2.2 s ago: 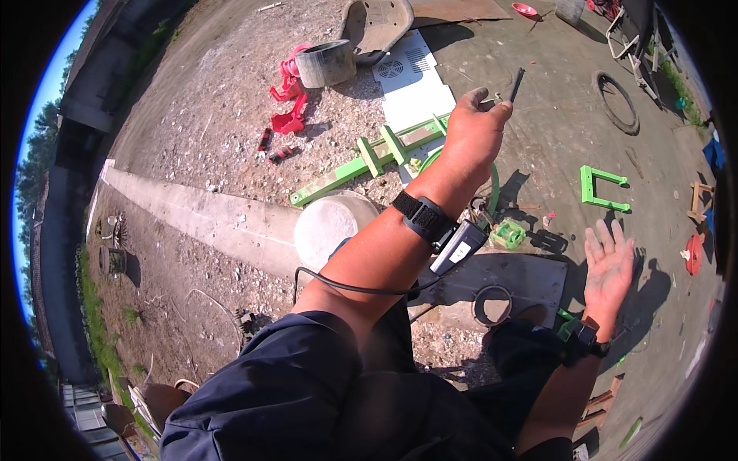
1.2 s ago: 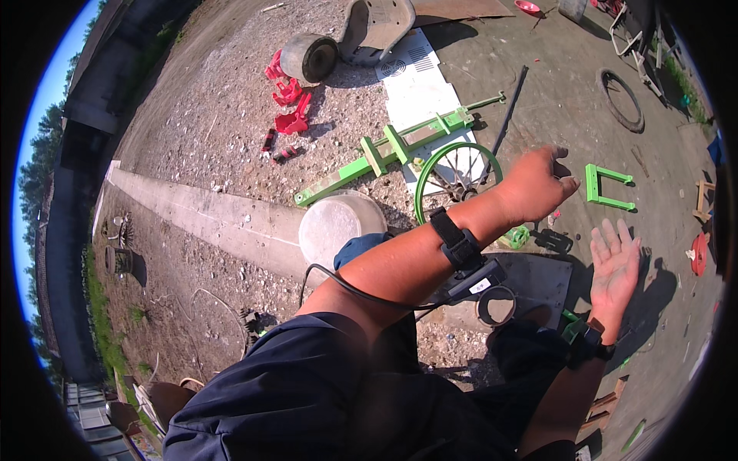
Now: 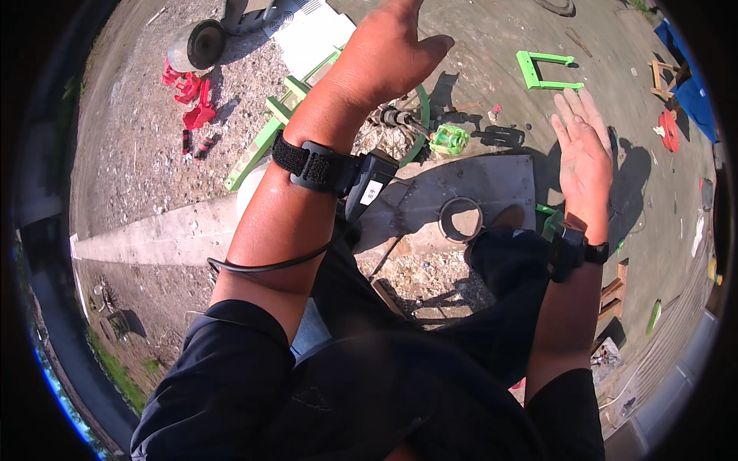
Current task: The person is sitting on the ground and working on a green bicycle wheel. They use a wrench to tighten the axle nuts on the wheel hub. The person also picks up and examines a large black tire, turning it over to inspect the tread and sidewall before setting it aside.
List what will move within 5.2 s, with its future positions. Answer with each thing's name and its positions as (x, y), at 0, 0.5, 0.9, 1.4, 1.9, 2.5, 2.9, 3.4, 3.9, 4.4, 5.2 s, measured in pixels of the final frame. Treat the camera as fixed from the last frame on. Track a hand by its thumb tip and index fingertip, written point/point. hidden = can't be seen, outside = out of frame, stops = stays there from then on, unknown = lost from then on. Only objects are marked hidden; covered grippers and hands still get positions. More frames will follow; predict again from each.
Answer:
left hand: (447, 40)/outside (501, 49)/(520, 73) (483, 32)/(495, 61) outside/(433, 10) outside outside outside outside outside outside outside
right hand: (586, 115)/(578, 91) (540, 104)/(525, 72) (488, 127)/(506, 91) (530, 107)/(533, 91) (528, 109)/(532, 92) (523, 111)/(527, 96) (521, 113)/(525, 98) stops

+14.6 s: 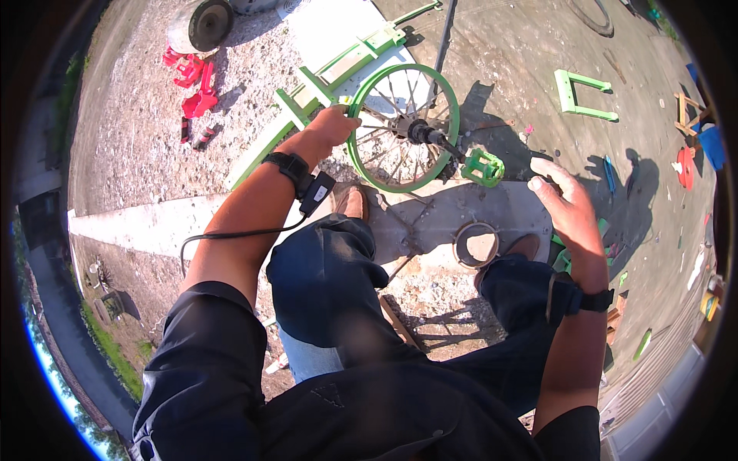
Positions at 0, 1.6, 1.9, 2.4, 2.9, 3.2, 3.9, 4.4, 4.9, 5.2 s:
green spoked wheel with pedal: (404, 128) (491, 157) (492, 157) (491, 155) (495, 158) (496, 157) (492, 153) (489, 164) (506, 196) (507, 206)
metal wrench: (394, 213) (394, 213) (394, 213) (394, 213) (394, 213) (394, 223) (381, 162) (425, 134) (448, 190) (448, 198)
left hand: (362, 122)/(357, 121) (358, 157)/(356, 149) (353, 195)/(356, 181) (361, 212)/(365, 205) (373, 216)/(378, 210) (377, 213)/(378, 208) (357, 175)/(355, 177) (409, 166)/(398, 178) (432, 212)/(421, 213) (434, 219)/(423, 218)
right hand: (536, 182)/(536, 161) (534, 129)/(528, 136) (536, 127)/(532, 134) (535, 117)/(530, 125) (537, 119)/(534, 127) (537, 119)/(534, 125) (532, 118)/(529, 127) (524, 130)/(522, 134) (537, 161)/(536, 163) (540, 179)/(538, 174)

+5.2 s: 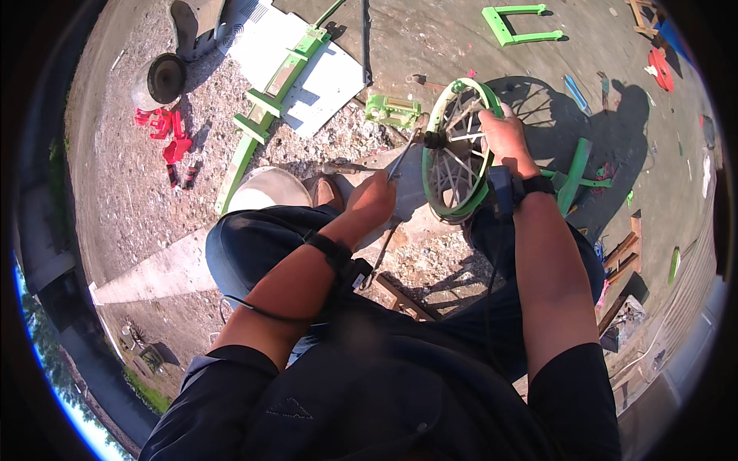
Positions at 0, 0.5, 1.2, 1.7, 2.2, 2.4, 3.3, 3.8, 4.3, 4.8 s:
metal wrench: (400, 159) (400, 151) (412, 128) (412, 122) (414, 123) (415, 123) (423, 143) (437, 129) (444, 110) (436, 119)
left hand: (392, 182)/(384, 185) (391, 172)/(383, 174) (404, 148)/(399, 152) (405, 138)/(399, 141) (405, 141)/(400, 142) (407, 144)/(401, 147) (429, 176)/(409, 157) (434, 181)/(433, 167) (436, 162)/(437, 148) (453, 108)/(443, 91)
right hand: (481, 110)/(481, 107) (480, 110)/(481, 106) (486, 99)/(484, 106) (484, 104)/(483, 101) (484, 108)/(481, 104) (483, 109)/(482, 104) (480, 118)/(484, 107) (479, 121)/(484, 105) (479, 123)/(484, 109) (483, 130)/(492, 115)

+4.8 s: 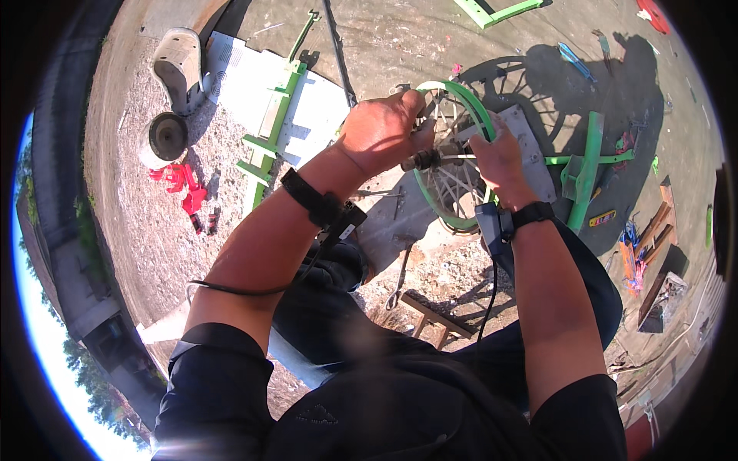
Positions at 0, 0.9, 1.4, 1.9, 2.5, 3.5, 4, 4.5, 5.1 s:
green spoked wheel with pedal: (454, 154) (453, 164) (449, 168) (469, 162) (463, 164) (479, 163) (477, 164) stops
metal wrench: (397, 150) (393, 164) (394, 182) (410, 179) (403, 180) (418, 190) (418, 188) (423, 192) (427, 167)
left hand: (427, 125)/(413, 108) (407, 209)/(400, 177) (411, 211)/(410, 201) (412, 214)/(403, 189) (407, 216)/(403, 194) (416, 227)/(410, 202) (418, 231)/(409, 197) (431, 229)/(433, 219) (452, 196)/(448, 199)
right hand: (474, 136)/(483, 115) (475, 164)/(481, 155) (469, 169)/(480, 166) (473, 197)/(489, 192) (469, 200)/(480, 197) (426, 173)/(435, 147) (417, 164)/(415, 156) (419, 164)/(416, 155) (411, 167)/(413, 163)

